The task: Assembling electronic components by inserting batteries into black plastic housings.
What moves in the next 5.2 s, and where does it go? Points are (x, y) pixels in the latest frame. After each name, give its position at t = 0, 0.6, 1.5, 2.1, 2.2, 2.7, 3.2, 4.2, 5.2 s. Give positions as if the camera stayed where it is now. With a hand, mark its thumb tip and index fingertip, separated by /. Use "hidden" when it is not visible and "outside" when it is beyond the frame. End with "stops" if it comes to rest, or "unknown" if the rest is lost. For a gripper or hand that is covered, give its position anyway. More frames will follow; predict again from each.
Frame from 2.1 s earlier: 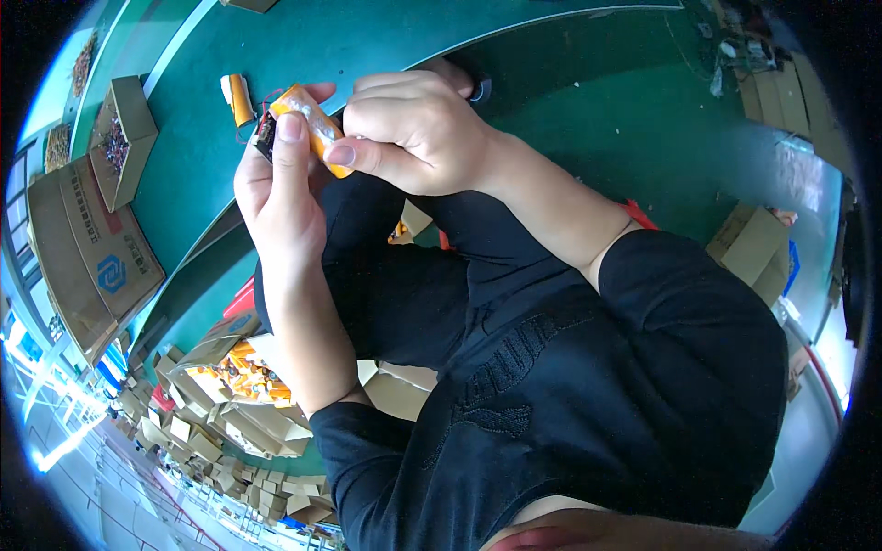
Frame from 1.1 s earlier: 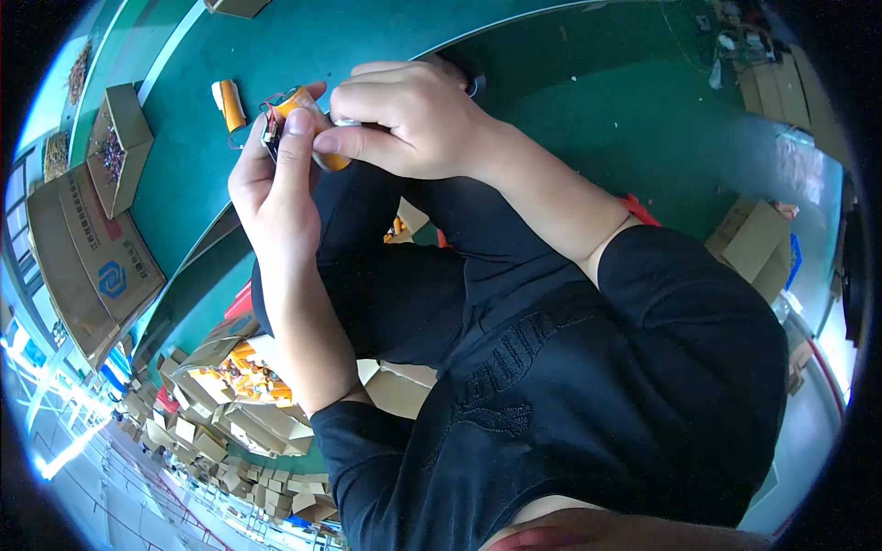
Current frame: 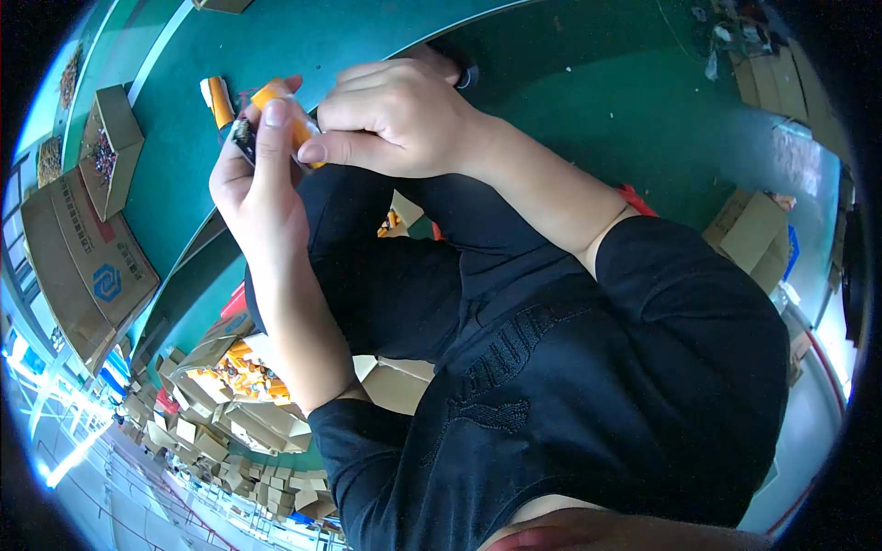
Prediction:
orange battery with wire lead: (292, 124) (320, 119) (320, 129) (327, 146) (335, 142) (341, 132) (331, 139) (347, 147) (349, 147)
small black circuit board: (244, 138) (267, 128) (265, 140) (264, 145) (273, 143) (279, 136) (270, 131) (287, 145) (288, 144)
wad of white tape scraps: hidden hidden hidden (370, 98) (364, 108) hidden hidden outside outside
left hand: (261, 109)/(281, 87) (286, 105)/(309, 95) (279, 112)/(316, 80) (291, 127)/(305, 93) (309, 129)/(311, 99) (312, 117)/(315, 104) (283, 128)/(311, 98) (311, 129)/(320, 105) (320, 132)/(322, 100)
right hand: (314, 153)/(353, 135) (342, 246)/(379, 224) (332, 146)/(361, 135) (343, 125)/(382, 130) (341, 126)/(379, 132) (337, 101)/(368, 107) (398, 20)/(391, 44) outside outside

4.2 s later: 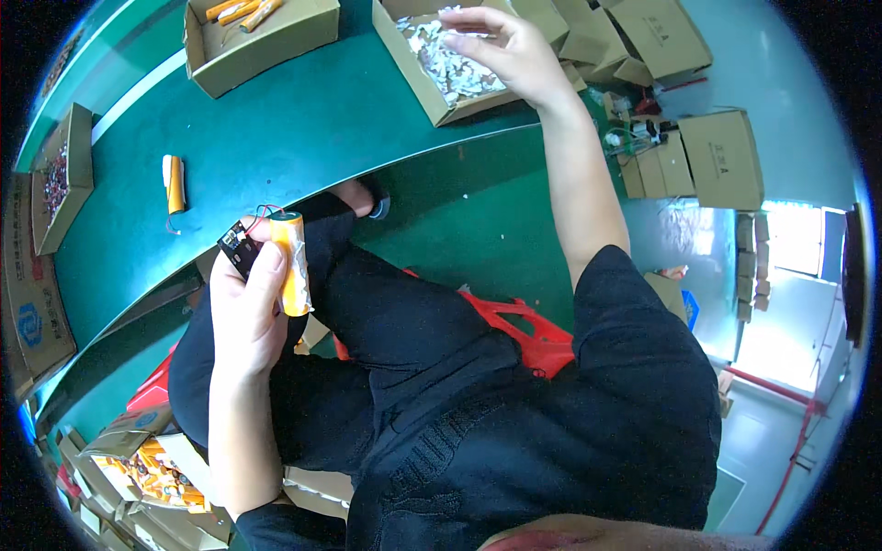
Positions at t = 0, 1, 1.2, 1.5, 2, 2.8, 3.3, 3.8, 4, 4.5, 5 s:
orange battery with wire lead: (291, 263) (294, 263) (293, 263) (293, 261) (296, 262) (296, 262) (300, 260) (251, 242) (251, 268) (251, 257) (263, 272)
small black circuit board: (240, 249) (242, 248) (239, 248) (241, 245) (244, 245) (245, 245) (247, 247) (196, 253) (198, 261) (164, 287) (183, 299)
wad of white tape scraps: (448, 36) (449, 18) (450, 20) hidden hidden hidden hidden hidden hidden hidden hidden
left hand: (265, 240)/(272, 219) (273, 245)/(274, 214) (273, 246)/(275, 214) (271, 243)/(274, 215) (273, 243)/(276, 215) (274, 243)/(279, 216) (285, 245)/(290, 226) (238, 231)/(233, 211) (243, 247)/(236, 228) (222, 245)/(194, 226) (235, 250)/(217, 238)
right hand: (453, 26)/(447, 29) (458, 17)/(445, 33) (459, 14)/(445, 32) (465, 13)/(451, 33) (467, 12)/(454, 35) (489, 13)/(475, 40) (463, 34)/(457, 22) (234, 193)/(219, 170) (231, 228)/(201, 226) (245, 197)/(225, 200) (236, 218)/(218, 223)

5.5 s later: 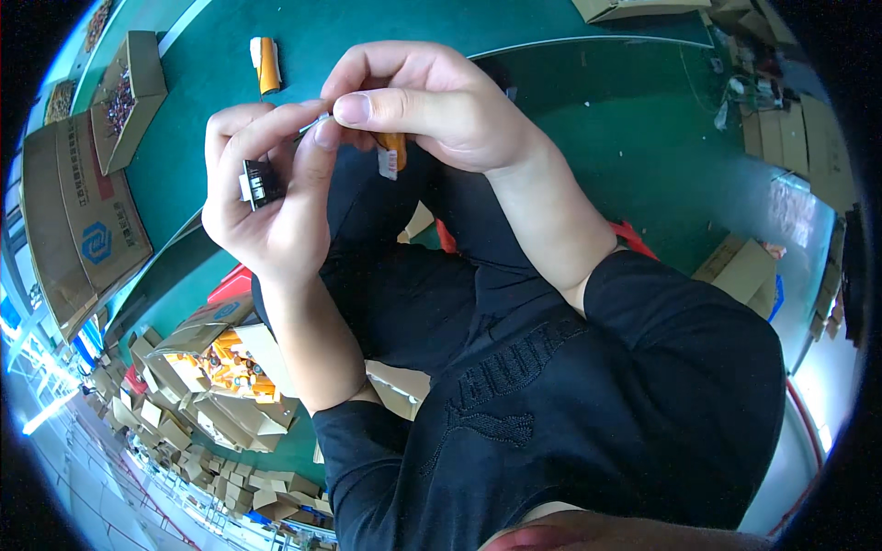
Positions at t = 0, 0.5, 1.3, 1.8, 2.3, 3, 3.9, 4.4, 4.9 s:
orange battery with wire lead: (391, 149) (391, 153) (429, 115) (436, 114) (450, 163) (403, 165) (422, 123) (421, 133) (219, 153)
small black circuit board: (259, 183) (278, 168) (305, 168) (305, 164) (316, 160) (275, 137) (303, 121) (272, 110) hidden
left hand: (337, 125)/(313, 108) (267, 233)/(314, 69) (268, 231)/(336, 79) (271, 216)/(336, 84) (300, 179)/(342, 84) (274, 161)/(283, 85) (312, 135)/(297, 91) (248, 129)/(249, 94) (333, 129)/(242, 82)
right hand: (342, 109)/(326, 115) (345, 126)/(329, 129) (343, 157)/(317, 148) (340, 153)/(316, 142) (343, 143)/(315, 141) (328, 118)/(307, 122) (345, 107)/(340, 109) (370, 80)/(351, 91) (229, 71)/(210, 96)

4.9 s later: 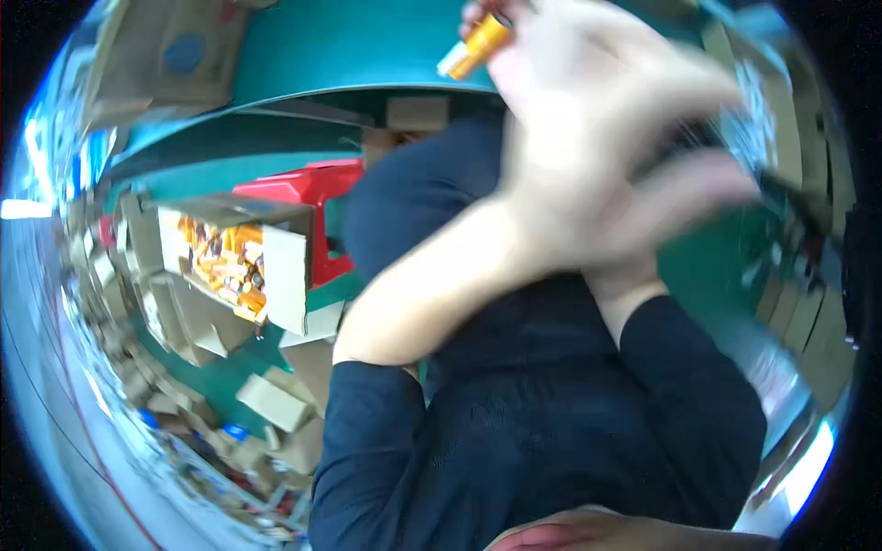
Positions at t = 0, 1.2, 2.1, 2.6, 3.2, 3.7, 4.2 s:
orange battery with wire lead: (478, 45) outside hidden hidden hidden hidden hidden
orange battery with wire lead: hidden (494, 30) (604, 78) (560, 90) (591, 127) (584, 115) (581, 110)
small black circuit board: hidden (610, 124) (507, 37) (517, 70) (544, 96) (533, 87) (533, 82)
left hand: (711, 148)/(704, 80) (650, 158)/(647, 114) (547, 56)/(542, 37) (565, 90)/(554, 67) (590, 131)/(579, 104) (581, 115)/(569, 93) (581, 111)/(564, 93)
right hand: (538, 2)/(500, 0) (503, 44)/(485, 26) (648, 61)/(598, 16) (636, 77)/(604, 81) (637, 89)/(618, 121) (635, 81)/(603, 117) (624, 78)/(607, 113)

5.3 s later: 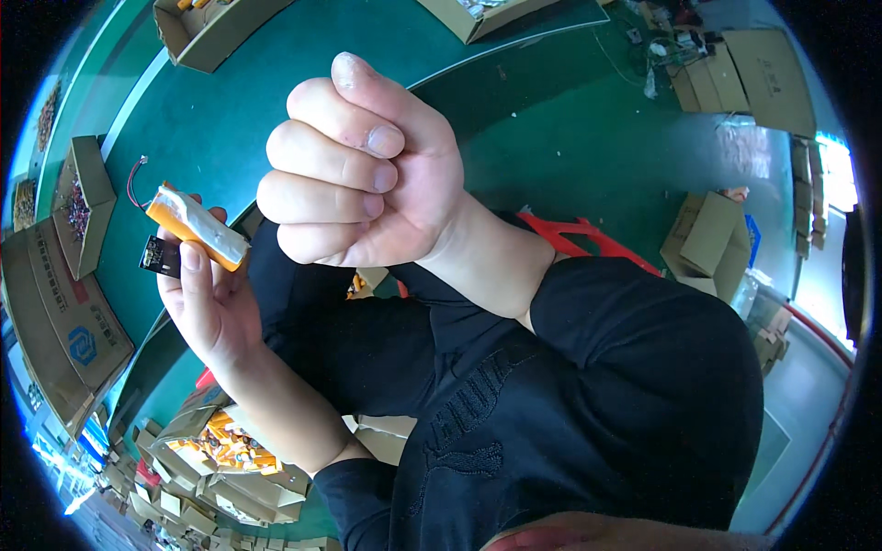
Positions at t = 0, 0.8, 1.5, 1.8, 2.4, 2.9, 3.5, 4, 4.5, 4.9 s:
right hand: (348, 51)/(405, 141) (345, 49)/(393, 126) (345, 46)/(373, 136) (329, 62)/(369, 148) (347, 43)/(372, 141) (357, 37)/(386, 130) (343, 48)/(367, 163) (357, 49)/(372, 167) (345, 50)/(356, 151) (352, 45)/(358, 141)

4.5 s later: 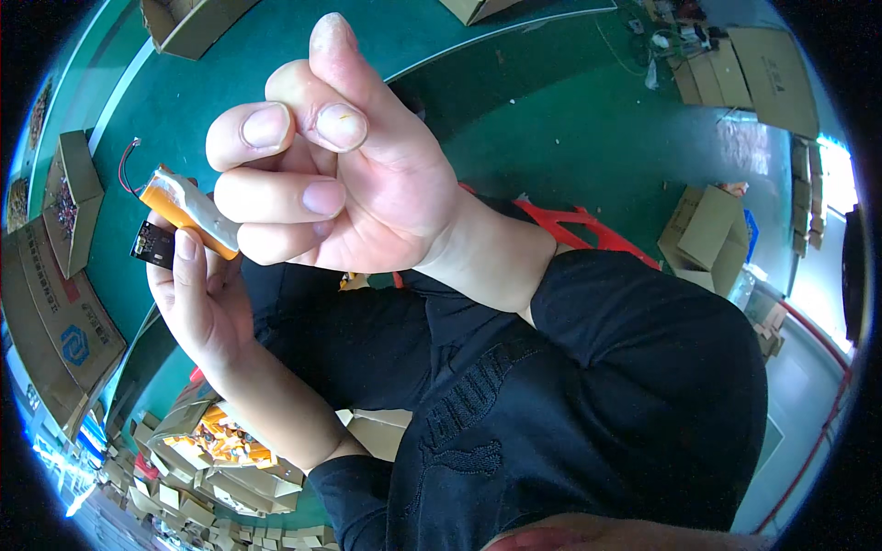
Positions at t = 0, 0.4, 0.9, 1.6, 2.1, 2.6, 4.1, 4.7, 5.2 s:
orange battery with wire lead: (192, 212) (193, 213) (193, 214) (193, 212) (191, 212) (191, 211) (235, 196) (294, 165) (268, 204)
small black circuit board: (154, 245) (153, 245) (155, 245) (156, 245) (155, 249) (153, 248) (196, 237) (236, 203) (210, 232)
left hand: (176, 242)/(172, 197) (175, 243)/(171, 199) (176, 242)/(170, 198) (178, 242)/(171, 200) (178, 242)/(172, 199) (178, 242)/(172, 198) (246, 223)/(224, 182) (281, 193)/(280, 165) (256, 227)/(264, 186)
right hand: (332, 24)/(342, 136) (340, 18)/(344, 125) (346, 24)/(334, 140) (338, 23)/(338, 138) (332, 24)/(322, 141) (332, 28)/(333, 146) (212, 173)/(217, 158) (284, 111)/(301, 127) (276, 127)/(266, 168)

